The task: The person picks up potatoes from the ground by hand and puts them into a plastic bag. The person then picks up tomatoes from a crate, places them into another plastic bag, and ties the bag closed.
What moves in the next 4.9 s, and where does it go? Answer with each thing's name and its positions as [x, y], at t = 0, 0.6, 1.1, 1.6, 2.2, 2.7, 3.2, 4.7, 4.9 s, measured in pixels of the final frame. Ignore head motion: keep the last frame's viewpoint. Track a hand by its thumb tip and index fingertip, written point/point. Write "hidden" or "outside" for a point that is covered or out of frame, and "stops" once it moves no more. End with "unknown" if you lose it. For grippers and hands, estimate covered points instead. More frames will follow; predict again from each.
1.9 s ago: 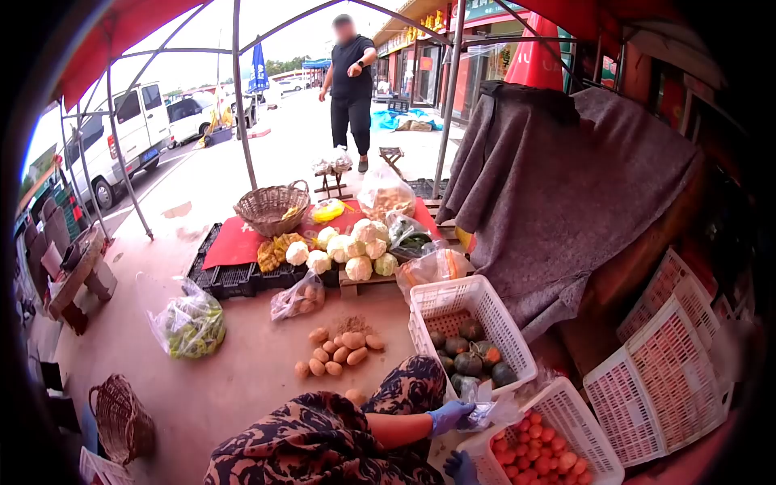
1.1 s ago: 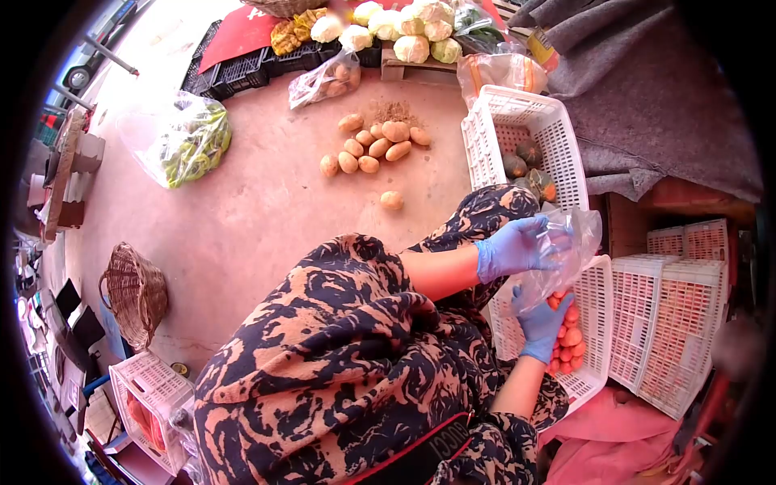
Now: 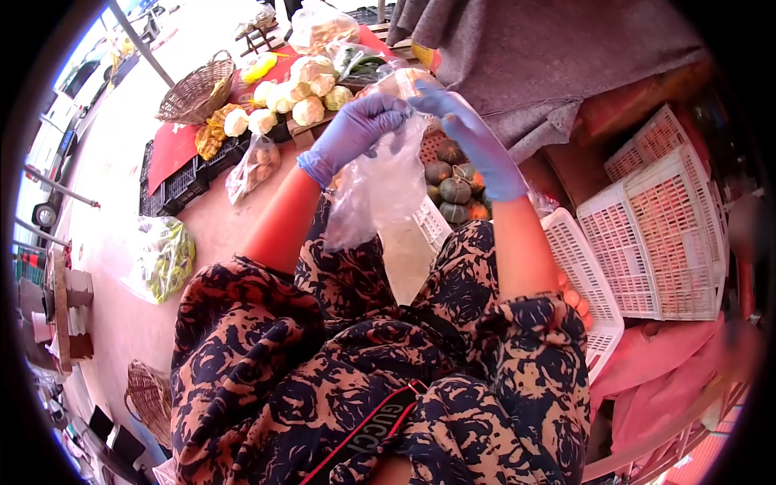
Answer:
clear plastic bag: [378, 182] [404, 162] [365, 279] [347, 300] [355, 305] [344, 260] [332, 185] [160, 215] [231, 256]
left hand: [400, 115]/[407, 113] [387, 93]/[387, 88] [341, 192]/[340, 189] [285, 222]/[279, 217] [344, 273]/[342, 269] [247, 228]/[255, 230] [218, 210]/[229, 209] [163, 291]/[160, 282] [204, 322]/[205, 315]
right hand: [438, 124]/[421, 91] [432, 168]/[435, 167] [374, 227]/[366, 234] [346, 264]/[348, 266] [327, 258]/[332, 269] [402, 187]/[412, 190] [462, 130]/[459, 127] [242, 203]/[233, 193] [281, 261]/[286, 261]

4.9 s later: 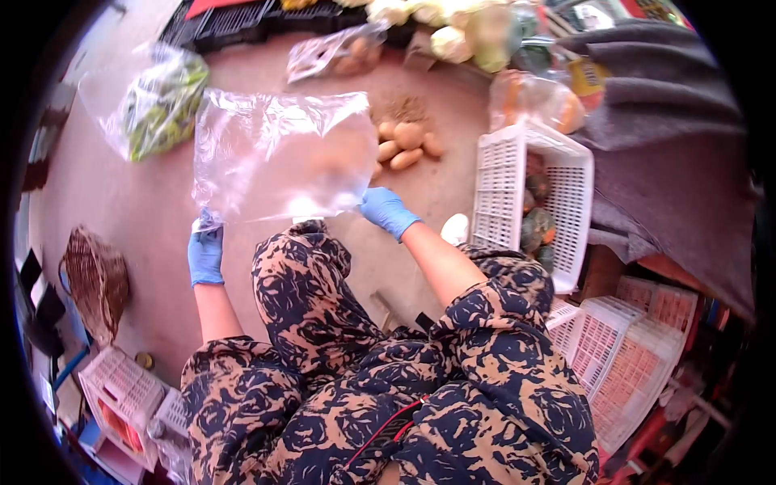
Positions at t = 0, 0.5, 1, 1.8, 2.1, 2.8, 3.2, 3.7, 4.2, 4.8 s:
clear plastic bag: [285, 155] [262, 166] [265, 145] [273, 158] [266, 158] [266, 162] [273, 160] [273, 147] stops
oval potato: [322, 166] [322, 166] [322, 166] [322, 166] [322, 166] [319, 186] [306, 204] [267, 162] [266, 161] hidden
oval potato: [343, 166] [343, 166] [343, 166] [343, 166] [343, 166] [335, 174] [315, 190] [277, 161] [276, 157] hidden
oval potato: [349, 152] [349, 152] [349, 152] [349, 152] [349, 152] [349, 152] [349, 152] [349, 152] [340, 150] [286, 162]
oval potato: [387, 150] [379, 153] [371, 155] [281, 173] [276, 147] [274, 146] hidden hidden hidden hidden
large potato: [409, 135] [409, 135] [395, 150] [291, 157] [281, 131] [280, 134] [292, 130] [291, 125] stops
left hand: [204, 224]/[208, 214] [243, 200]/[247, 200] [257, 167]/[267, 171] [248, 175]/[274, 186] [209, 177]/[226, 177] [226, 186]/[251, 191] [266, 184]/[278, 197] [251, 167]/[268, 172] [243, 154]/[248, 148] [256, 159]/[263, 156]
right hand: [352, 201]/[353, 200] [349, 166]/[350, 150] [378, 165]/[382, 150] [291, 174]/[289, 167] [342, 186]/[338, 178] [327, 198]/[327, 173] [314, 218]/[302, 187] [288, 180]/[279, 170] [342, 159]/[348, 144] [288, 169]/[291, 161]

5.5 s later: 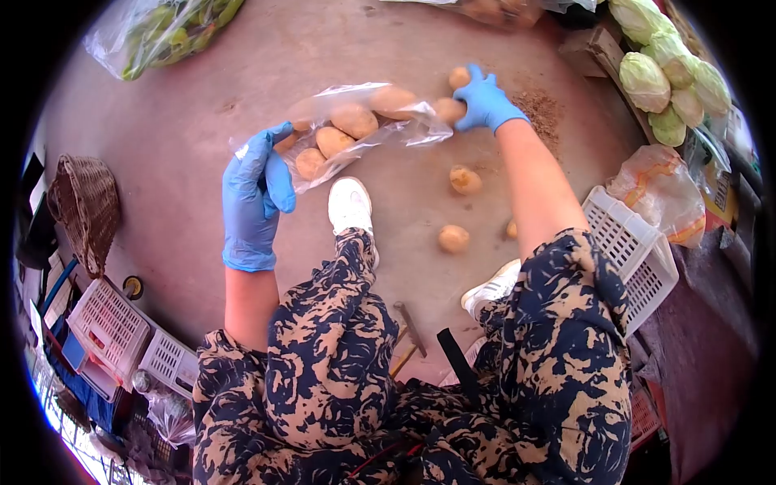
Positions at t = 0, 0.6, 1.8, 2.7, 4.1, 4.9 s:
clear plastic bag: [346, 131] [356, 126] [350, 119] [333, 127] [347, 112] [347, 118]
clear bag of potatoes: [485, 12] [485, 12] [485, 12] [485, 12] [485, 12] outside
round potato: [453, 239] [453, 239] hidden [424, 256] hidden hidden
blemished potato: [464, 179] [464, 179] [357, 145] hidden hidden hidden
small oblong potato: [549, 177] [549, 177] [549, 177] [549, 177] [311, 151] hidden
large potato: [393, 102] [400, 103] [394, 97] [389, 102] [391, 99] [405, 86]
left hand: [261, 140]/[288, 129] [328, 188]/[349, 183] [308, 178]/[341, 171] [229, 156]/[267, 136] [246, 165]/[279, 144] [253, 129]/[289, 116]
right hand: [463, 124]/[461, 101] [317, 170]/[325, 145] [338, 157]/[358, 124] [428, 269]/[435, 247] [318, 164]/[315, 133] [472, 4]/[478, 13]

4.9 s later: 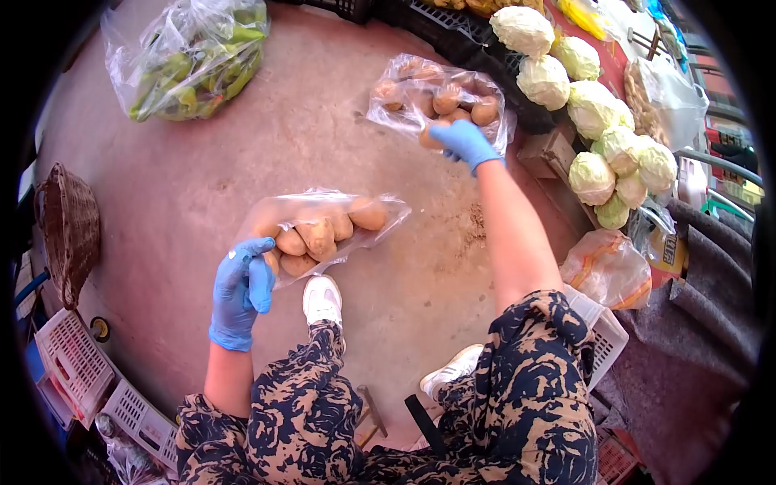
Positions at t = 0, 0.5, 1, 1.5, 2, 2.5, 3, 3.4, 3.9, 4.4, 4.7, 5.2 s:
clear plastic bag: [318, 230] [317, 233] [319, 228] [319, 228] [319, 228] [307, 241] [313, 224] [404, 139] [453, 165] stops
clear bag of potatoes: [436, 99] [438, 99] [438, 104] [442, 95] [464, 88] [554, 250] stops
large potato: [367, 213] [366, 217] [365, 211] [365, 211] [365, 211] [352, 220] [364, 203] [468, 140] hidden hidden hidden hidden
brown potato: [432, 137] [432, 137] [419, 213] [473, 211] [482, 86] hidden hidden hidden hidden hidden hidden hidden
left hand: [242, 253]/[271, 245] [243, 255]/[269, 245] [227, 244]/[216, 229] [404, 129]/[407, 104] [388, 53]/[410, 37] [328, 156]/[324, 125] [249, 200]/[258, 200] [319, 89]/[343, 94] [284, 284]/[285, 270] outside outside/[566, 484] [556, 478]/[561, 468]
right hand: [435, 128]/[440, 134] [475, 135]/[484, 112] [411, 219]/[417, 189] [451, 197]/[443, 199] [450, 110]/[441, 110] [365, 217]/[373, 220] [416, 172]/[408, 178] [541, 150]/[530, 144] [593, 447]/[591, 440] outside outside outside

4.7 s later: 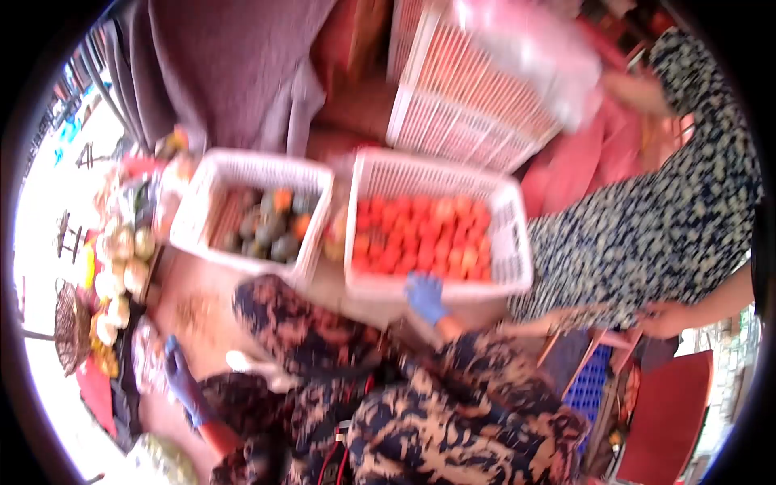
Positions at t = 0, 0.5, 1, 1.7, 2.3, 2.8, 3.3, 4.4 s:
bundle of plastic bags: [533, 55] [533, 55] [461, 196] [145, 227] [133, 276] [185, 224] [227, 256] [227, 256]
clear plastic bag: hidden hidden hidden [242, 312] [228, 288] [316, 277] [349, 257] [350, 299]
left hand: [176, 347]/[173, 338] [211, 308]/[212, 298] [224, 308]/[215, 288] [180, 243]/[195, 223] [171, 262]/[173, 247] [196, 226]/[199, 223] [315, 254]/[316, 242] [299, 263]/[297, 245]
right hand: [405, 286]/[412, 271] [518, 267]/[510, 244] [436, 205]/[429, 193] [238, 277]/[234, 256] [246, 310]/[250, 300] [334, 255]/[329, 247] [388, 272]/[381, 272] [373, 282]/[372, 279]

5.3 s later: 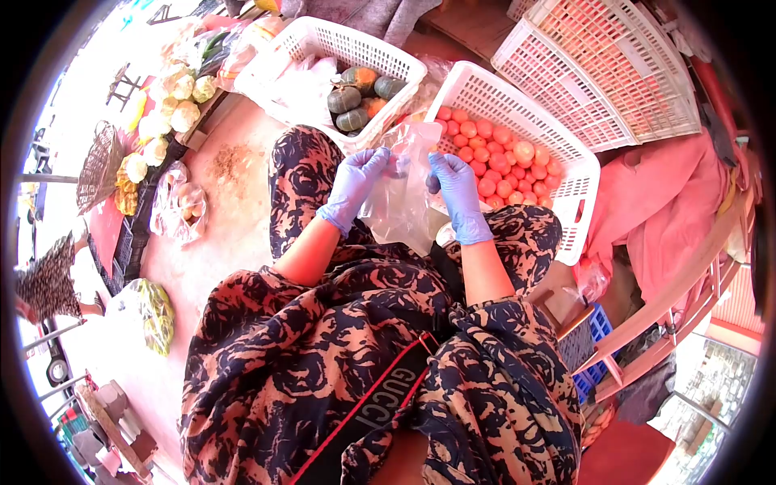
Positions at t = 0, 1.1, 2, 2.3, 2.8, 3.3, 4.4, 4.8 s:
clear plastic bag: [400, 188] [440, 141] [409, 116] [416, 40] [439, 79] [453, 87] [480, 150] [483, 127]
red tomato: hidden hidden hidden hidden [497, 144] [488, 142] [485, 167] [492, 132]
left hand: [387, 151]/[396, 160] [360, 138]/[341, 116] [321, 76]/[331, 73] [336, 31]/[341, 31] [398, 68]/[399, 68] [420, 83]/[422, 81] [462, 118]/[459, 127] [457, 100]/[457, 109]
right hand: [432, 152]/[430, 168] [526, 127]/[520, 128] [496, 120]/[502, 117] [496, 52]/[505, 47] [488, 146]/[501, 143] [481, 142]/[496, 141] [480, 167]/[495, 163] [517, 138]/[517, 142]

